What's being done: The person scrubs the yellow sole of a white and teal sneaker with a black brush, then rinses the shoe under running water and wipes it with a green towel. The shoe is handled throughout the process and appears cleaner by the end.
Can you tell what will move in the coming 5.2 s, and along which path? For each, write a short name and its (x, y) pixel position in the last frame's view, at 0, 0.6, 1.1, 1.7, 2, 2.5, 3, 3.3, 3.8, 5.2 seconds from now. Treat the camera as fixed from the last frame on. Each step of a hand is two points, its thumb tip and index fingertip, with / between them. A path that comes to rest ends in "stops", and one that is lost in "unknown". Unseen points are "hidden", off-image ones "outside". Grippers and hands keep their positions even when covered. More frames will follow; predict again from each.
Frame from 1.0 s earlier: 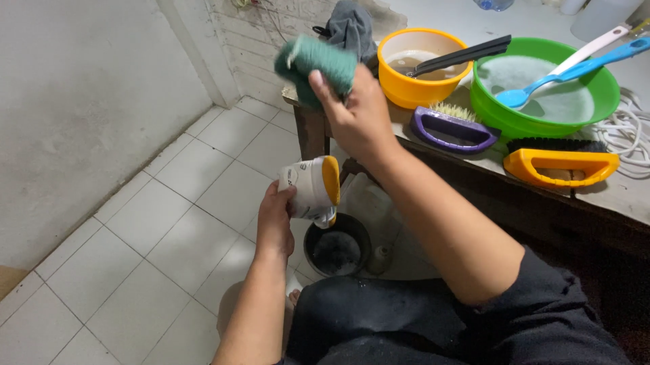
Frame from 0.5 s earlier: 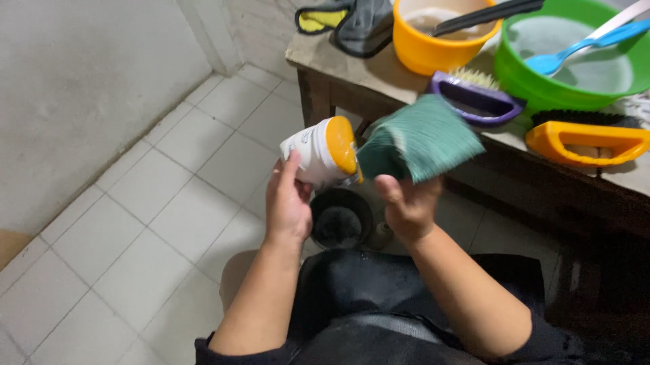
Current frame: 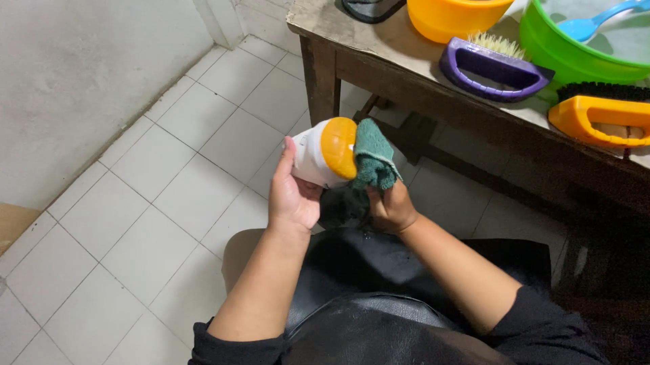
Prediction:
white sneaker with yellow sole: (325, 153) (350, 145) (328, 173) (324, 188) (322, 203) (344, 233) (316, 202) (325, 221) (316, 202) (254, 128)
green towel: (374, 155) (319, 176) (399, 187) (415, 176) (397, 161) (410, 166) (354, 175) (361, 155) (424, 165) (332, 2)
left hand: (284, 136)/(305, 142) (290, 156)/(312, 153) (257, 175)/(279, 173) (251, 196)/(271, 194) (254, 199)/(278, 195) (317, 235)/(321, 248) (301, 209)/(310, 205) (307, 227)/(317, 207) (269, 227)/(307, 209) (240, 169)/(242, 153)
right hand: (362, 187)/(367, 177) (348, 210)/(333, 175) (419, 147)/(417, 129) (408, 158)/(402, 152) (389, 156)/(384, 149) (402, 154)/(396, 144) (350, 211)/(344, 206) (348, 185)/(345, 174) (445, 170)/(439, 136) outside

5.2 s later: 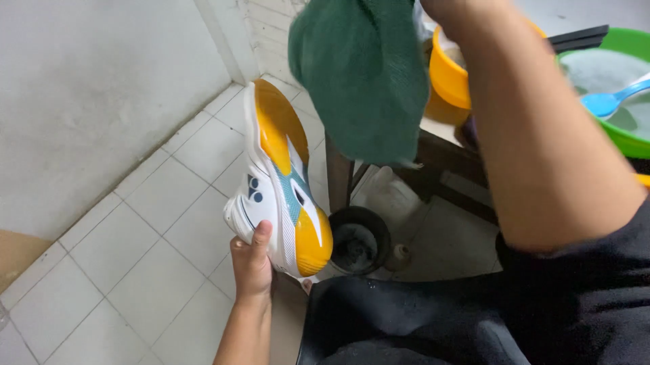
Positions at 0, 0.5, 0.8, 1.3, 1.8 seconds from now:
white sneaker with yellow sole: (278, 182) (309, 184) (355, 242) (431, 276) (430, 272)
left hand: (265, 225)/(265, 205) (282, 231)/(289, 205) (314, 285)/(309, 305) (396, 315)/(402, 285) (400, 301)/(382, 265)
right hand: (358, 24)/(343, 15) (392, 149)/(372, 123) (473, 299)/(452, 276) (501, 290)/(508, 220) (450, 303)/(472, 210)

